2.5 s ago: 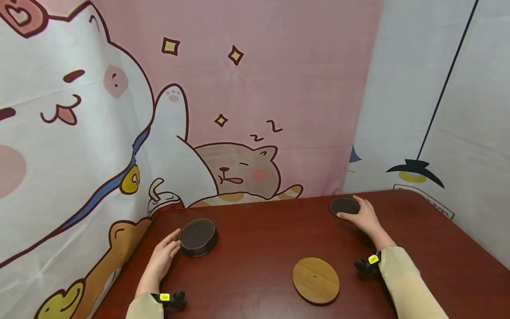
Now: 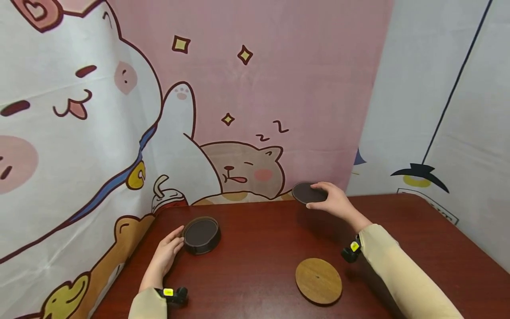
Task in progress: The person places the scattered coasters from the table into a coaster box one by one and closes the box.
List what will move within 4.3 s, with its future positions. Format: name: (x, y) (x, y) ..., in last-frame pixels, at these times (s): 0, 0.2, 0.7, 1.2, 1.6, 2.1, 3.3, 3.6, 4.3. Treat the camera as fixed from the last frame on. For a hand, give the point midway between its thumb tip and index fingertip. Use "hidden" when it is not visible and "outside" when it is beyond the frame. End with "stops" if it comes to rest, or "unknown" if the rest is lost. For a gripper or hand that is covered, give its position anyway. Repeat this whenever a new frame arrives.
dark round coaster: (309, 193) (301, 193) (270, 206) (239, 205) (223, 214) (208, 228) (200, 229) stops
right hand: (315, 197) (306, 197) (276, 210) (244, 209) (228, 217) (214, 229) (215, 230) (228, 231) (224, 240)

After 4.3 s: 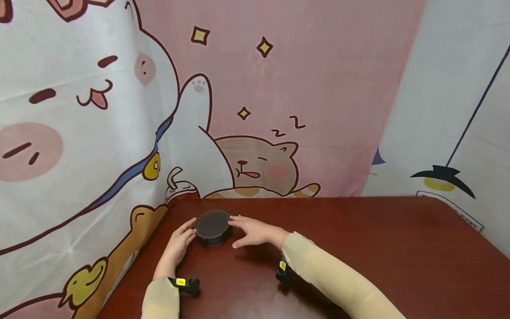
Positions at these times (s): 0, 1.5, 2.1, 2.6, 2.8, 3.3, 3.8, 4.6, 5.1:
round wooden lid: (332, 283) (332, 283) (365, 276) (352, 267) (346, 262) (337, 254) (304, 252) (269, 241) (252, 229)
right hand: (236, 235) (332, 281) (332, 277) (325, 264) (322, 257) (316, 248) (298, 248) (271, 241) (257, 232)

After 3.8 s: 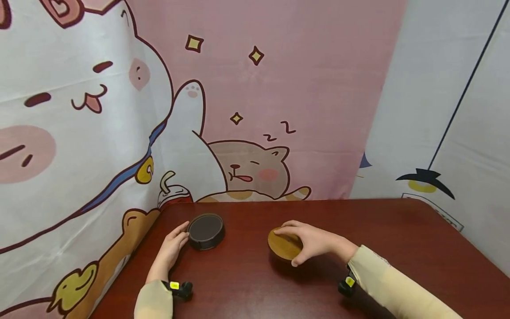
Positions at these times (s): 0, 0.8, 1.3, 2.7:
round wooden lid: (286, 243) (260, 238) (245, 229) (211, 222)
right hand: (289, 249) (263, 243) (249, 234) (213, 226)

